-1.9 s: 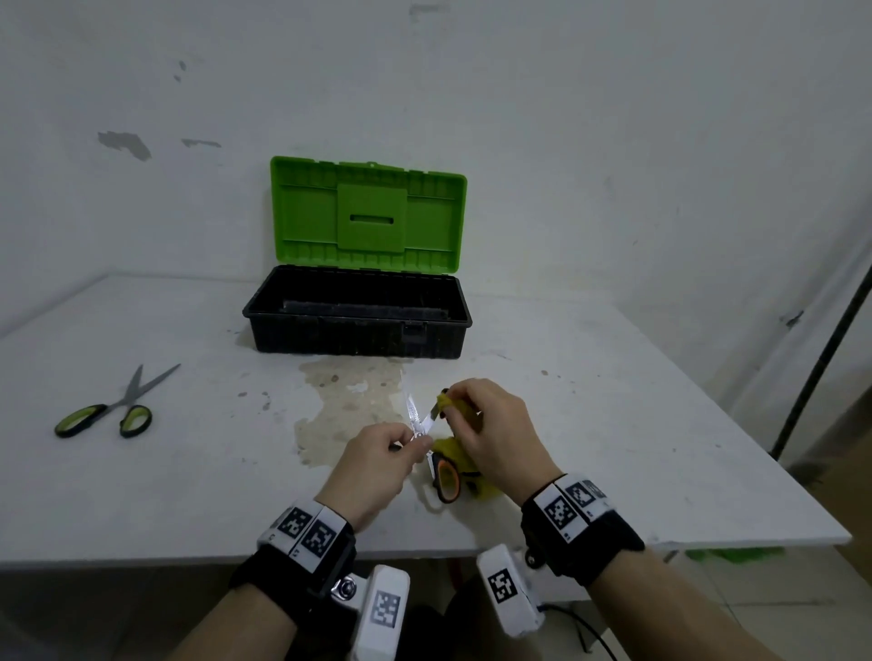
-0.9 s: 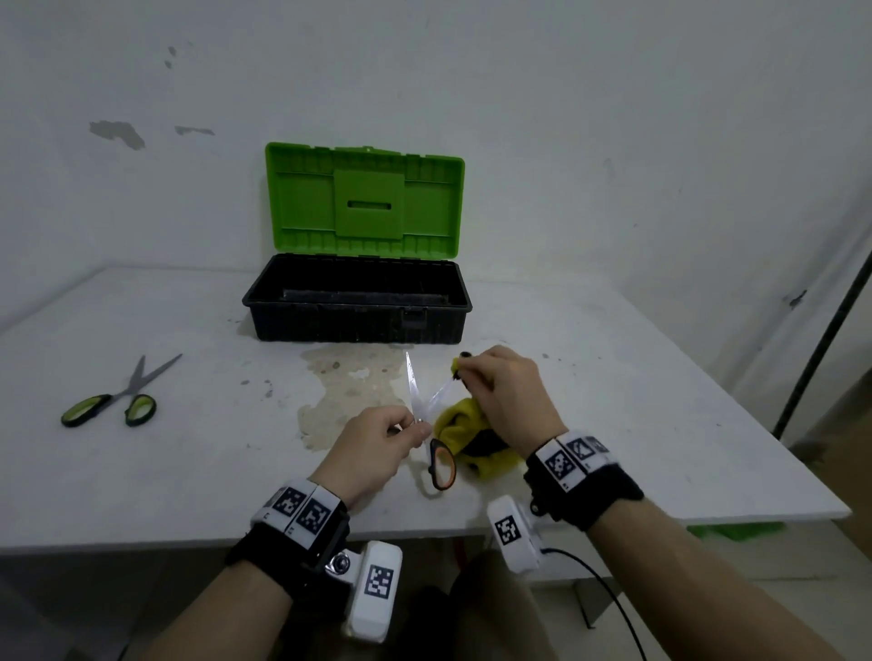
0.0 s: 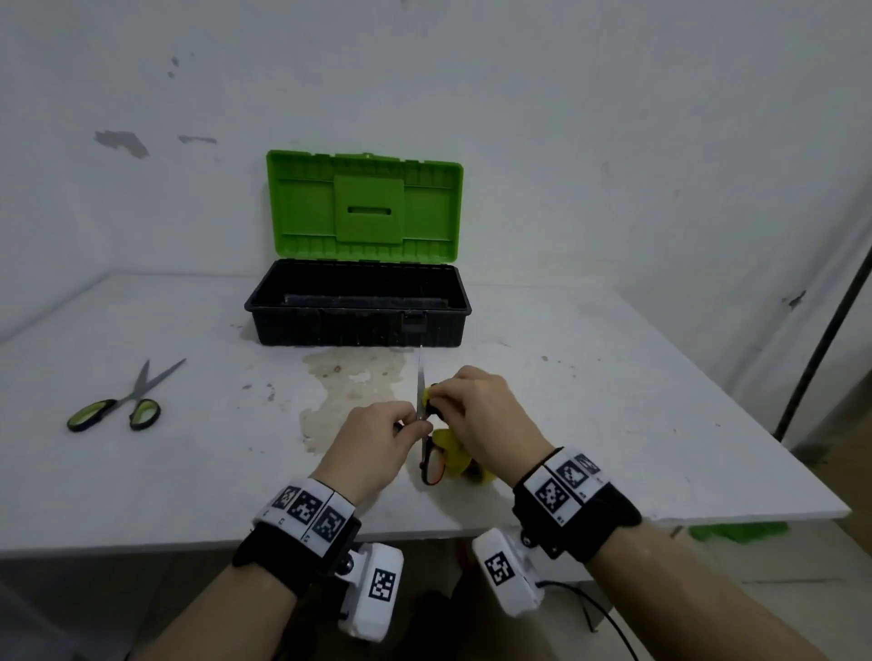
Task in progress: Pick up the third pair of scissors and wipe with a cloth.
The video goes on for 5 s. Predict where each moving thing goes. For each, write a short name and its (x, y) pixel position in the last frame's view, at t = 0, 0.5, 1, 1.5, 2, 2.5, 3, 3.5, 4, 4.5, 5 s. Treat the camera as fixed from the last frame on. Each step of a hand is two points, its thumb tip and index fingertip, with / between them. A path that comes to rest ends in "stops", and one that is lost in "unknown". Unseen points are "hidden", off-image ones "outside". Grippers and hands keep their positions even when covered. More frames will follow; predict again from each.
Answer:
orange and black handled scissors: (422, 423) (423, 427) (406, 433) (408, 440) (412, 443) (415, 448) (413, 442) (410, 443) (418, 445) (412, 431) (409, 421)
yellow cloth: (456, 450) (460, 457) (480, 430) (440, 464) (454, 451) (442, 460) (443, 461) (446, 465) (450, 460) (450, 471) (448, 478)
left hand: (429, 418)/(412, 440) (422, 418)/(414, 442) (407, 428)/(402, 445) (404, 435)/(403, 453) (411, 438)/(408, 457) (415, 441)/(406, 461) (414, 440)/(405, 459) (411, 436)/(407, 454) (418, 443)/(412, 464) (407, 425)/(407, 447) (400, 411)/(401, 441)
right hand: (435, 397)/(426, 404) (433, 408)/(424, 403) (486, 362)/(471, 353) (412, 434)/(402, 425) (415, 409)/(410, 404) (411, 422)/(414, 416) (413, 416)/(409, 415) (417, 420)/(406, 424) (422, 401)/(416, 413) (420, 416)/(407, 422) (416, 432)/(403, 431)

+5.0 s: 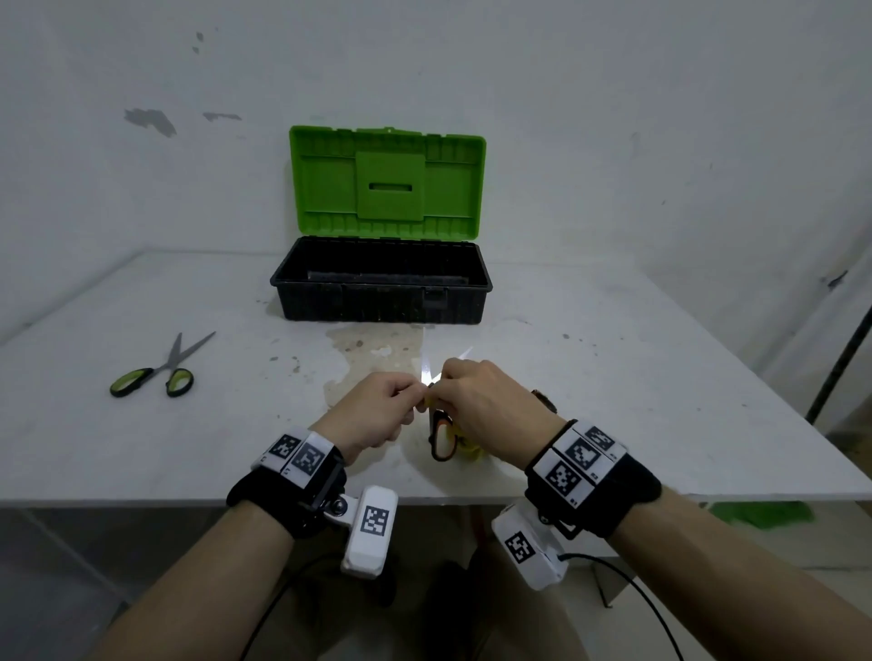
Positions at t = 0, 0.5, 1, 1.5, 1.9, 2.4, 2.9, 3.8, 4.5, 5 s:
orange and black handled scissors: (431, 391) (426, 388) (437, 398) (436, 400) (441, 383) (441, 388) (426, 391) (388, 366) (386, 368) (407, 397)
yellow cloth: (469, 447) (527, 404) (478, 437) (469, 444) (479, 434) (477, 435) (470, 426) stops
left hand: (422, 382)/(423, 411) (420, 380)/(423, 408) (419, 398)/(428, 388) (419, 394)/(430, 381) (418, 390)/(436, 376) (422, 369)/(450, 386) (425, 379)/(443, 385) (398, 357)/(420, 369) (397, 364)/(407, 382) (411, 409)/(420, 406)
right hand: (438, 402)/(425, 401) (445, 423)/(431, 430) (445, 379)/(439, 384) (443, 398)/(439, 404) (453, 374)/(445, 378) (452, 374)/(446, 376) (447, 373)/(441, 367) (448, 364)/(444, 360) (445, 362)/(442, 359) (463, 366)/(453, 353)

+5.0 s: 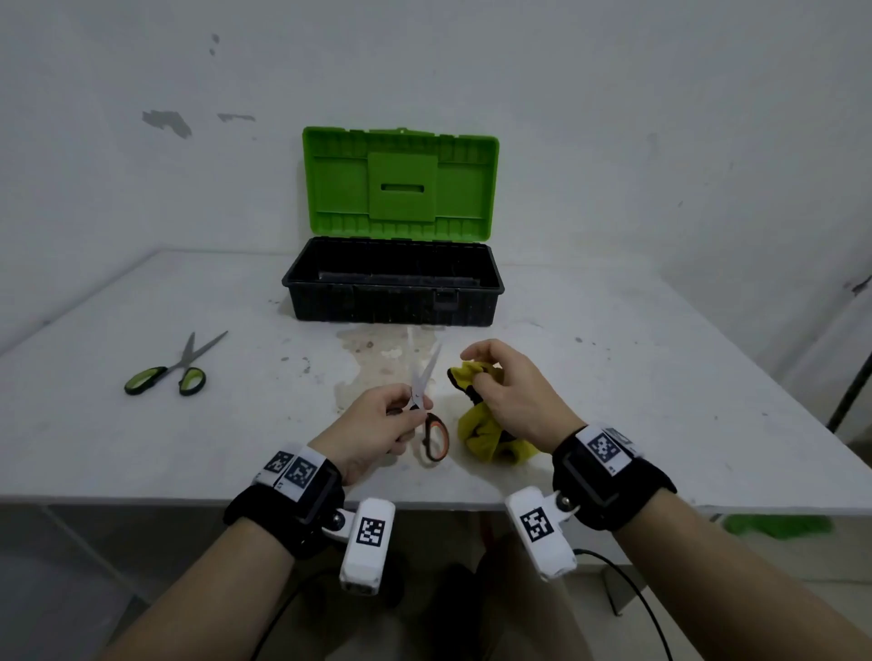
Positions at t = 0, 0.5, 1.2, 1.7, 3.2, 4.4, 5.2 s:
orange and black handled scissors: (417, 401) (443, 408) (450, 398) (444, 403) (440, 412) (446, 425) (435, 412)
yellow cloth: (484, 427) (488, 435) (497, 438) (489, 424) (508, 412) (485, 439) (485, 428)
left hand: (421, 412)/(430, 410) (436, 400)/(436, 414) (445, 398)/(444, 410) (444, 405)/(442, 415) (438, 413)/(439, 423) (446, 417)/(440, 420) (435, 410)/(424, 415)
right hand: (475, 370)/(464, 357) (443, 385)/(441, 379) (457, 387)/(454, 375) (465, 369)/(459, 363) (500, 345)/(496, 339) (448, 380)/(441, 382) (454, 363)/(449, 367)

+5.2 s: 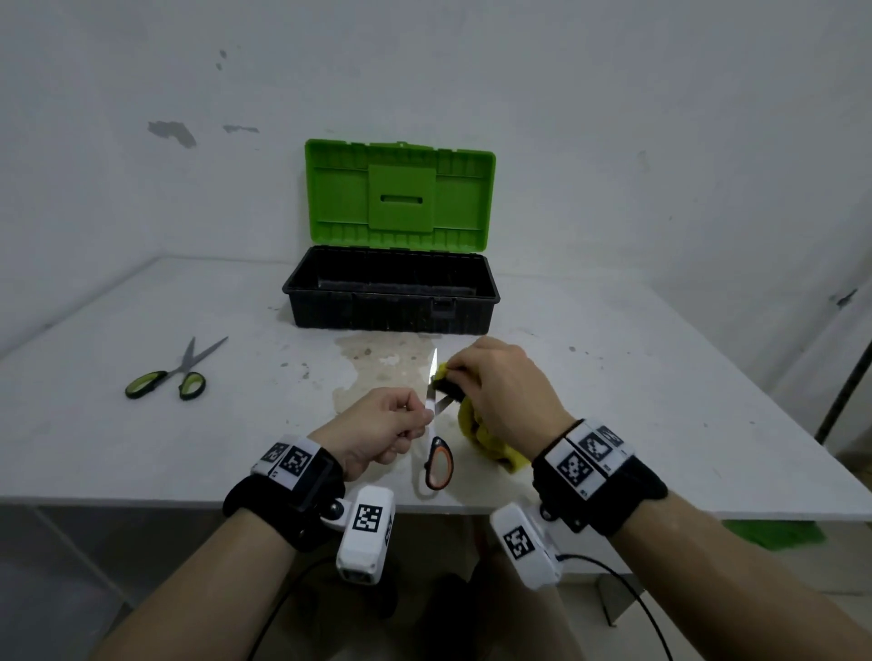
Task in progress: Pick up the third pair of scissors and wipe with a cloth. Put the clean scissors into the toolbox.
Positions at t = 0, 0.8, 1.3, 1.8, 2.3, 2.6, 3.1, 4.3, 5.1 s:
orange and black handled scissors: (432, 417) (435, 426) (426, 399) (435, 415) (426, 417) (425, 415) (427, 405) (449, 366) (436, 334)
yellow cloth: (481, 432) (478, 456) (469, 461) (484, 453) (483, 451) (483, 455) (541, 417) (503, 427) (503, 427)
left hand: (432, 415)/(421, 419) (423, 391)/(421, 399) (419, 387)/(418, 400) (420, 389)/(419, 400) (425, 393)/(430, 404) (428, 395)/(422, 400) (431, 383)/(438, 392) (445, 356)/(449, 369) (417, 345)/(421, 344)
right hand: (451, 368)/(446, 373) (429, 398)/(432, 396) (429, 423)/(424, 419) (438, 397)/(438, 397) (431, 394)/(432, 393) (432, 395)/(430, 394) (428, 406)/(424, 405) (479, 358)/(485, 359) (440, 339)/(450, 345)

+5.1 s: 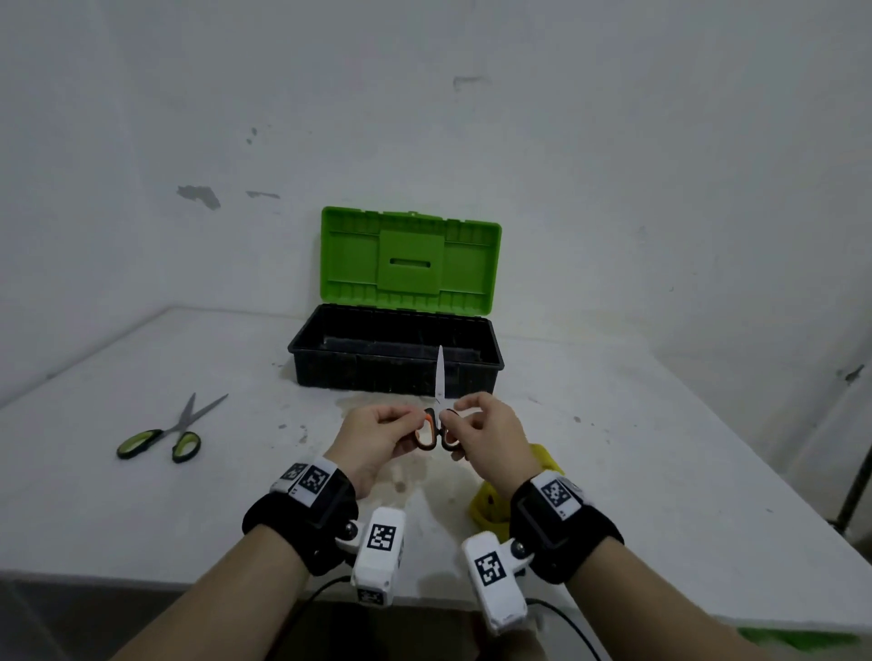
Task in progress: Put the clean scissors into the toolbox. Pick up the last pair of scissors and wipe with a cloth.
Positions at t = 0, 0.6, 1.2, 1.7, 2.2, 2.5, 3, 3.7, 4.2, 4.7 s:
orange and black handled scissors: (439, 405) (421, 317) hidden hidden hidden hidden hidden hidden hidden hidden
green and black handled scissors: (178, 428) (178, 428) (178, 428) (178, 428) (178, 428) (184, 426) (182, 421) (419, 457) (437, 471) (450, 462)
yellow cloth: (501, 497) (501, 497) (501, 497) (501, 497) (501, 497) (499, 493) (498, 491) (509, 501) (497, 515) (489, 526)
left hand: (419, 415)/(423, 413) (341, 305)/(344, 310) (300, 339)/(303, 336) (297, 339)/(302, 336) (245, 409)/(244, 398) (183, 437)/(180, 430) (176, 433)/(168, 420) (424, 459)/(413, 484) (436, 473)/(429, 493) (451, 462)/(444, 485)
right hand: (443, 411)/(453, 416) (413, 320)/(437, 342) (367, 349)/(391, 344) (377, 343)/(390, 349) (482, 432)/(503, 419) (499, 457)/(517, 446) (511, 452)/(515, 444) (491, 447)/(493, 446) (476, 471)/(482, 464) (458, 468)/(466, 462)

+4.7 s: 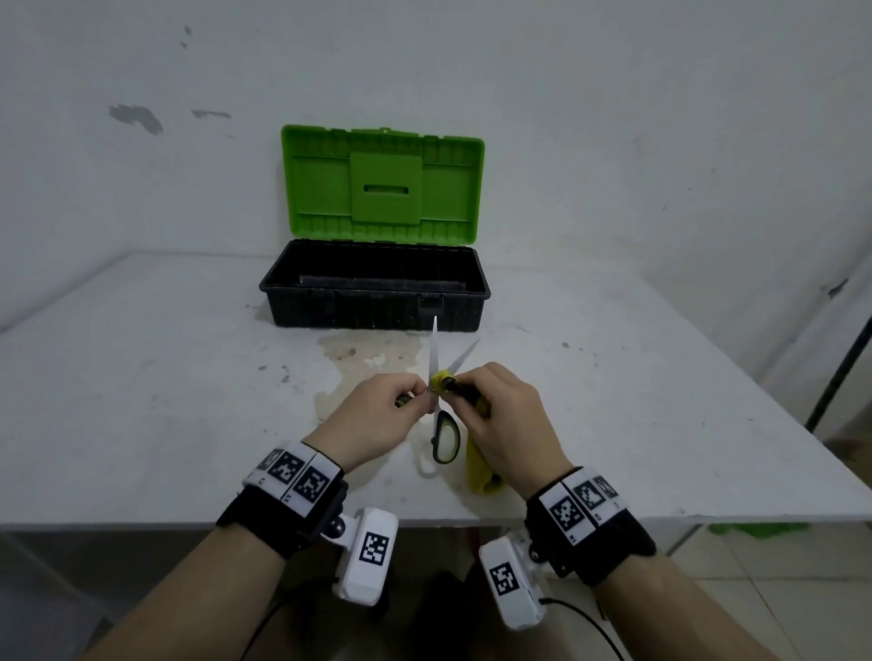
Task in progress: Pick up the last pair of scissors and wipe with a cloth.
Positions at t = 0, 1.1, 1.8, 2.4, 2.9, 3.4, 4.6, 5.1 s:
green and black handled scissors: (436, 390) (435, 393) (436, 395) (427, 388) (430, 379) (427, 399) (428, 373) (424, 375)
yellow cloth: (478, 450) (490, 429) (472, 445) (488, 426) (490, 430) (483, 429) (468, 436) (464, 442)
left hand: (438, 390)/(431, 414) (438, 394)/(430, 414) (440, 397)/(429, 414) (432, 391)/(424, 408) (429, 375)/(422, 383) (432, 398)/(421, 407) (437, 372)/(440, 358) (435, 365)/(452, 363)
right hand: (445, 396)/(453, 390) (490, 371)/(495, 374) (453, 390)/(457, 388) (487, 362)/(494, 374) (494, 359)/(504, 381) (473, 368)/(476, 374) (451, 375)/(453, 370) (447, 383)/(448, 377)

